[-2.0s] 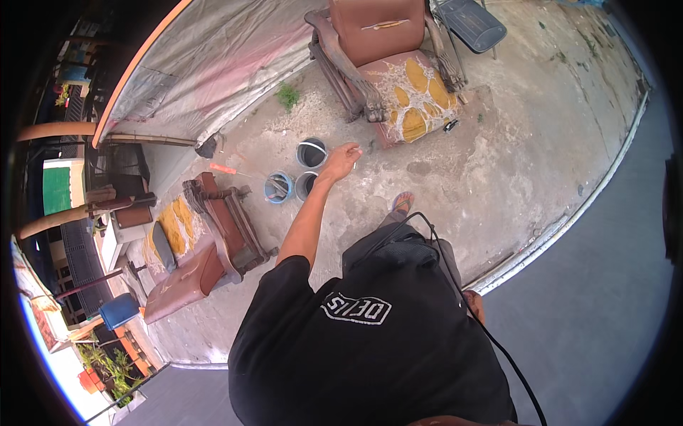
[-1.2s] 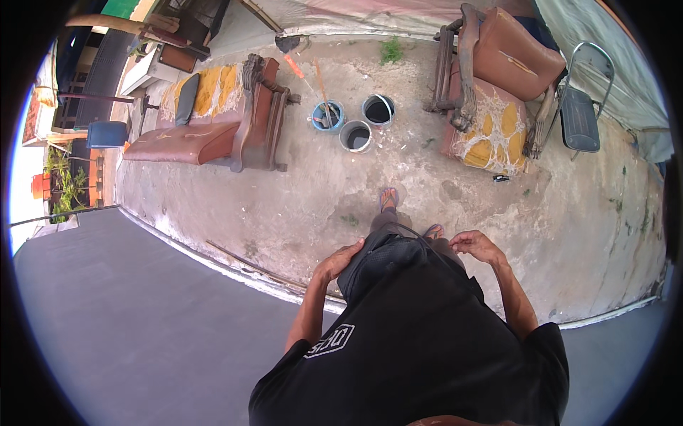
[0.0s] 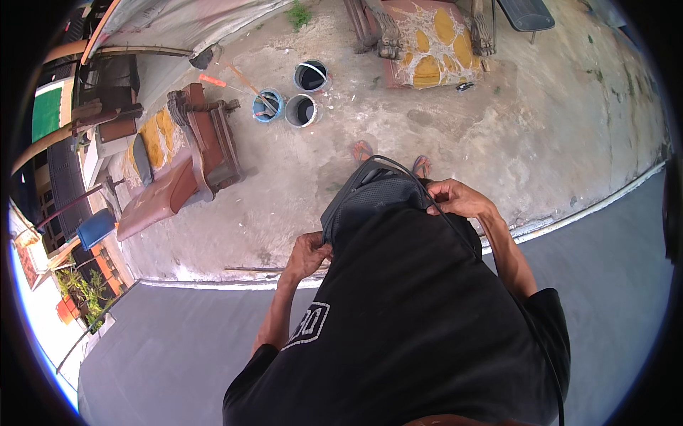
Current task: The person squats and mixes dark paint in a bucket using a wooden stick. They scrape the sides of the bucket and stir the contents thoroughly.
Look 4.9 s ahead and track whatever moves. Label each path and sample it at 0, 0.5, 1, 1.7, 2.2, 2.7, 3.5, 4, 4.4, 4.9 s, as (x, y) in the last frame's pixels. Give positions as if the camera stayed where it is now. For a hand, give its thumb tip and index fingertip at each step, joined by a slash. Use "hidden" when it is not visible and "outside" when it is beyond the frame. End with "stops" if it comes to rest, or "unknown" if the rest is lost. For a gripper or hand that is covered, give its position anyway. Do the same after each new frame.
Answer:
left hand: (329, 243)/(332, 250) (333, 215)/(330, 225) (371, 185)/(368, 186) (448, 201)/(441, 196) (455, 222)/(454, 218) (459, 248)/(456, 240) (457, 244)/(452, 233) (450, 226)/(453, 227) (444, 214)/(451, 223) (427, 142)/(444, 146)
right hand: (427, 213)/(432, 208) (450, 230)/(457, 225) (468, 258)/(473, 252) (446, 260)/(449, 258) (435, 263)/(436, 264) (414, 281)/(412, 283) (499, 315)/(478, 296) (598, 286)/(603, 274) unknown

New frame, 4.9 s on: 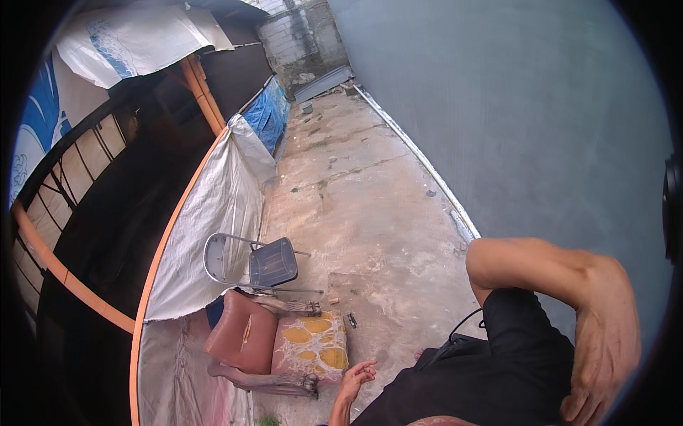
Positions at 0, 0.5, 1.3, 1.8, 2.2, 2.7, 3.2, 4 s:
left hand: (369, 375)/(375, 362) (354, 410)/(356, 402) outside outside outside outside outside outside

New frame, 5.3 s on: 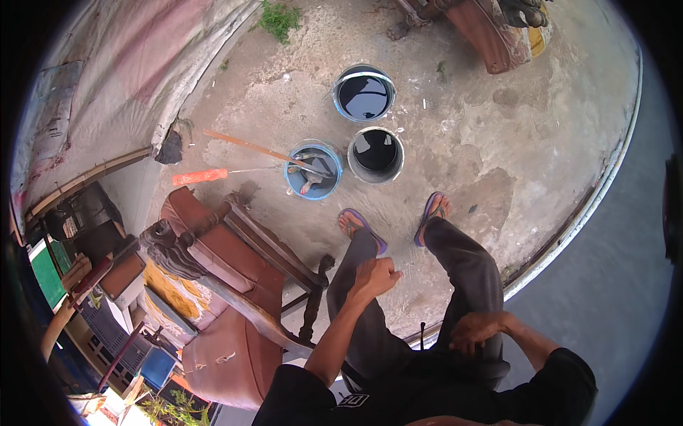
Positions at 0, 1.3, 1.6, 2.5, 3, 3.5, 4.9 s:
long wooden stirring stick: (265, 152) (265, 152) (265, 152) (265, 152) (265, 152) (265, 152) (255, 126)
paint roller with orange handle: (232, 171) (232, 171) (232, 171) (232, 171) (232, 171) (230, 176) (220, 153)
left hand: (400, 273)/(389, 274) (365, 196)/(349, 209) (363, 196)/(347, 208) (285, 174)/(265, 174) (295, 160)/(282, 164) (298, 152)/(277, 162) (292, 146)/(266, 153)
right hand: (452, 340)/(452, 347) (284, 162)/(285, 152) (278, 162)/(281, 151) (326, 126)/(327, 117) (347, 112)/(349, 106) (329, 113)/(329, 105) (308, 133)/(309, 128)

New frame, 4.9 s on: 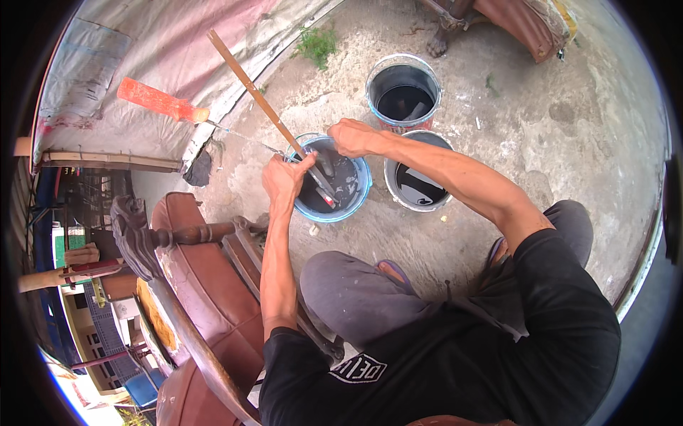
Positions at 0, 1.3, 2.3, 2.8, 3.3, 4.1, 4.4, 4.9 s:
blue-rimmed paint bucket: (328, 179) (342, 164) (358, 165) (355, 165) (350, 167) (347, 166) (344, 166) (348, 171)
long wooden stirring stick: (269, 112) (317, 83) (383, 57) (410, 50) (424, 47) (442, 49) (448, 52) (423, 46)
paint roller with orange handle: (217, 125) (250, 42) (371, 26) (411, 16) (434, 11) (468, 22) (476, 29) (438, 10)
left hand: (316, 156)/(286, 167) (336, 134)/(299, 135) (365, 126)/(336, 123) (375, 125)/(346, 118) (375, 128)/(351, 118) (379, 125)/(366, 117) (377, 119)/(369, 116) (376, 128)/(354, 120)
right hand: (339, 146)/(341, 143) (337, 196)/(359, 103) (344, 179)/(387, 109) (350, 165)/(394, 105) (352, 159)/(394, 107) (363, 147)/(397, 109) (365, 144)/(398, 109) (354, 152)/(393, 108)

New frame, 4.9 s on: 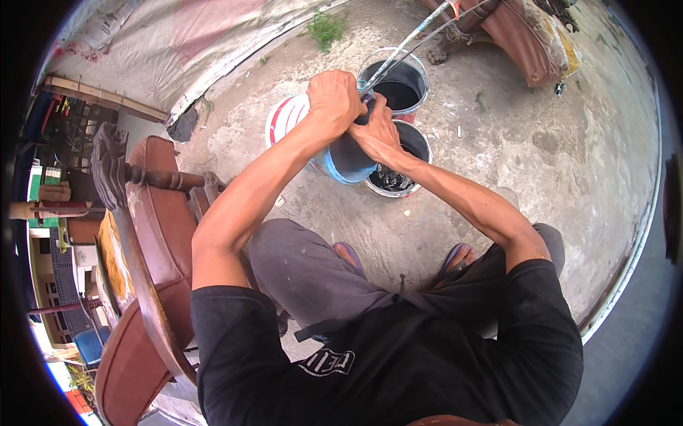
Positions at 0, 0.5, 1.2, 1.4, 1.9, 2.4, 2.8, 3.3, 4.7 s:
blue-rimmed paint bucket: (324, 135) (315, 150) (309, 180) stops
white-gray paint bucket: (398, 160) (398, 160) (398, 160) (398, 160) (398, 160) (398, 160) (398, 160) (398, 160) (424, 174)
long wooden stirring stick: (422, 44) (287, 70) (279, 113) (281, 111) (290, 112) (277, 111) (302, 111) (415, 73) (527, 161)
paint roller with orange handle: (440, 12) (239, 41) (236, 98) stops
left hand: (360, 108)/(342, 97) (312, 124)/(279, 128) (308, 158)/(285, 160) (305, 158)/(287, 157) (312, 160)/(290, 154) (231, 138)/(243, 138) (219, 98)/(219, 96) (315, 110)/(314, 116) (406, 152)/(399, 146)
right hand: (334, 125)/(381, 96) (314, 139)/(330, 110) (322, 168)/(322, 147) (315, 161)/(323, 142) (280, 122)/(287, 120) (275, 140)/(280, 135) (294, 125)/(304, 120) (436, 32)/(437, 34) (487, 158)/(481, 148)

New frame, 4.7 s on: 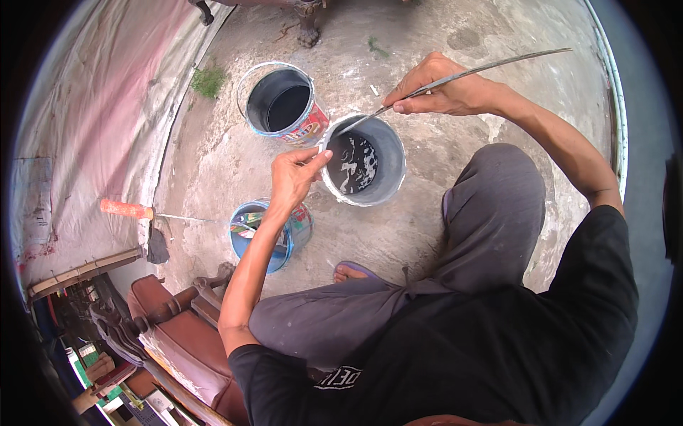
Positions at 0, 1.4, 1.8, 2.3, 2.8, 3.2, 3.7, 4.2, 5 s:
long wooden stirring stick: (446, 80) (459, 93) (460, 104) (469, 103) (472, 98) (462, 91) (469, 95) (466, 93) (476, 108)
left hand: (329, 154)/(322, 151) (328, 155)/(322, 149) (331, 154)/(323, 150) (332, 154)/(327, 148) (332, 156)/(327, 149) (335, 158)/(326, 151) stops
right hand: (400, 109)/(388, 103) (416, 116)/(408, 114) (423, 129)/(416, 130) (427, 132)/(420, 131) (428, 119)/(419, 115) (413, 113)/(405, 113) (427, 115)/(419, 114) (430, 110)/(422, 112) (433, 128)/(424, 128)

